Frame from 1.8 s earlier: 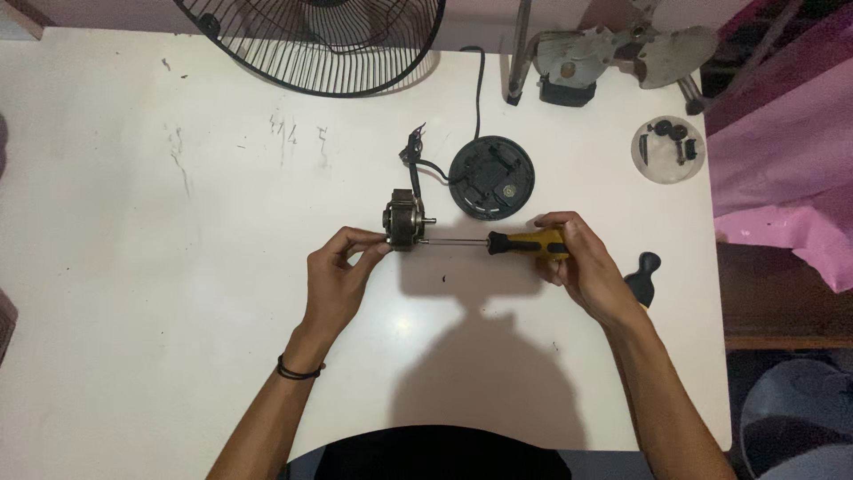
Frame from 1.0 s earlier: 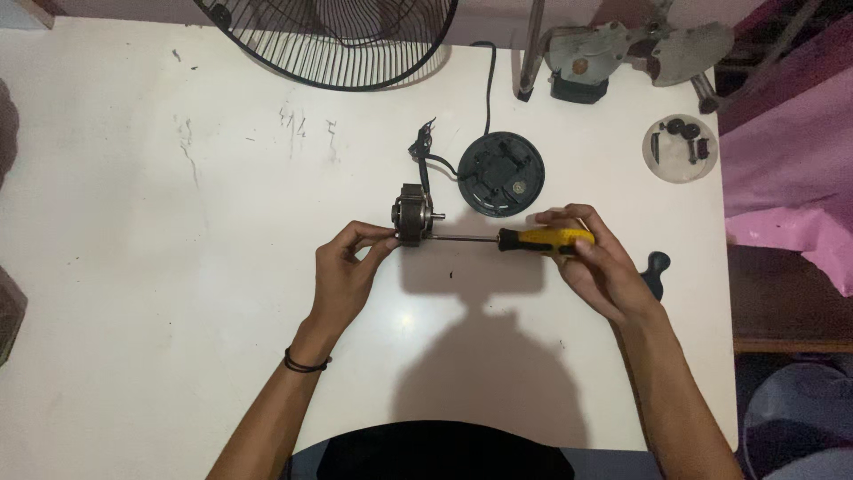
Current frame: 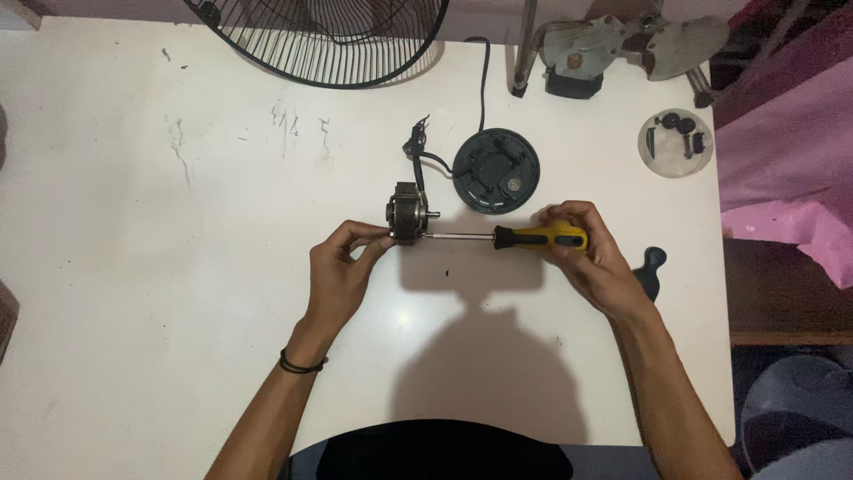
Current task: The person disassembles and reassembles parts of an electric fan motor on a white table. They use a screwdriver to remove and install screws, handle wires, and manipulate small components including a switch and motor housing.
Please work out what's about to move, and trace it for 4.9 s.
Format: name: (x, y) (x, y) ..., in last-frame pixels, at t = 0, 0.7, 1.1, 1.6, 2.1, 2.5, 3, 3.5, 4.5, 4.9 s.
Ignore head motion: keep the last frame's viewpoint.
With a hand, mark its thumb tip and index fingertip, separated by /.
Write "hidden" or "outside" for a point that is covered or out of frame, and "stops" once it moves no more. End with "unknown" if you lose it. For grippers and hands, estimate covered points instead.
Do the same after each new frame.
yellow and black screwdriver: (517, 237) (518, 239) (517, 237) (518, 237) (515, 239) (516, 239) (512, 240) (508, 244) (499, 244) (501, 239)
right hand: (554, 249)/(554, 216) (557, 253)/(556, 215) (555, 254)/(558, 212) (559, 238)/(554, 216) (541, 248)/(545, 220) (557, 233)/(545, 220) (545, 257)/(548, 222) (536, 272)/(538, 234) (499, 265)/(503, 232) (508, 255)/(501, 227)

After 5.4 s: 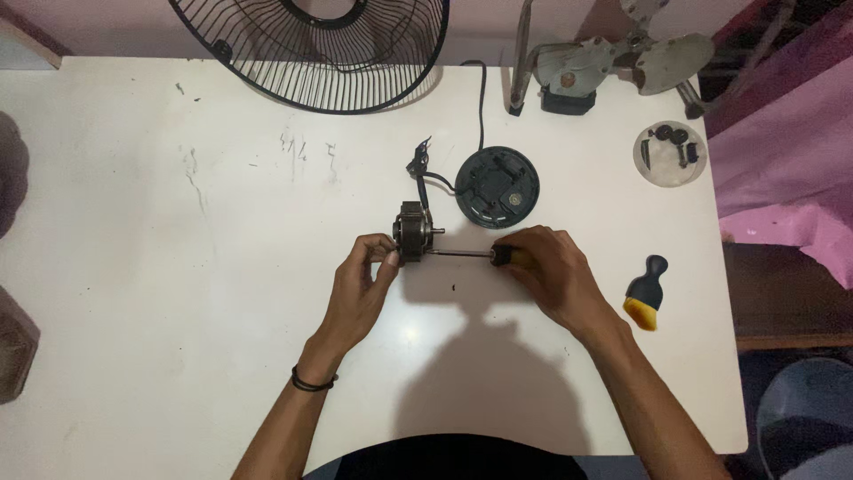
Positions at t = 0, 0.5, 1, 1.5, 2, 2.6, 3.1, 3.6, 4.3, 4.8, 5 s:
yellow and black screwdriver: (503, 255) (503, 256) (502, 258) (502, 259) (502, 259) (510, 257) (514, 255) (517, 253) (517, 248) stops
right hand: (504, 268)/(503, 247) (502, 272)/(500, 246) (503, 273)/(503, 249) (503, 273)/(504, 249) (505, 274)/(504, 247) (530, 282)/(533, 245) (536, 274)/(530, 246) (538, 277)/(534, 245) (544, 255)/(538, 240) stops

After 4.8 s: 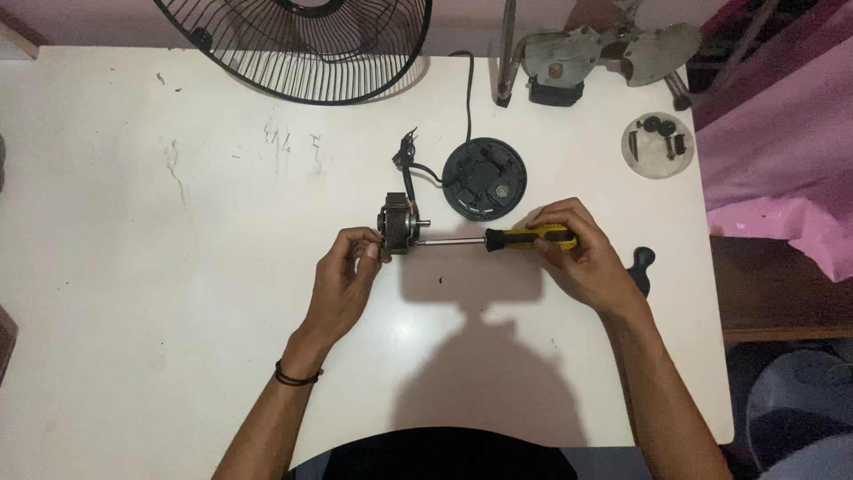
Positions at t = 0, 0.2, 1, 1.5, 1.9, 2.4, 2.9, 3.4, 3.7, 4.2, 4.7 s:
yellow and black screwdriver: (508, 239) (509, 239) (517, 238) (525, 240) (512, 245) (490, 244) (524, 253) stops
long thin metal bolt: (417, 243) (417, 243) (417, 243) (417, 243) (417, 243) (417, 243) (417, 243) (417, 249) (423, 246) (471, 254) (502, 231)
small metal nut: hidden hidden hidden hidden hidden hidden (382, 251) (377, 240) (376, 238) (446, 253) (472, 231)
left hand: (376, 247)/(382, 242) (378, 249)/(385, 244) (370, 246)/(376, 242) (367, 246)/(373, 242) (372, 248)/(377, 243) (367, 244)/(368, 243) (376, 253)/(374, 248) (371, 247)/(375, 236) (369, 245)/(373, 233) (440, 264)/(437, 247) (470, 240)/(471, 226)
right hand: (534, 245)/(528, 233) (538, 242)/(533, 232) (545, 237)/(546, 230) (557, 232)/(557, 226) (539, 233)/(538, 235) (519, 253)/(515, 233) (449, 261)/(450, 237) (435, 251)/(435, 241) (437, 249)/(439, 236) (482, 257)/(482, 242) (502, 240)/(506, 228)

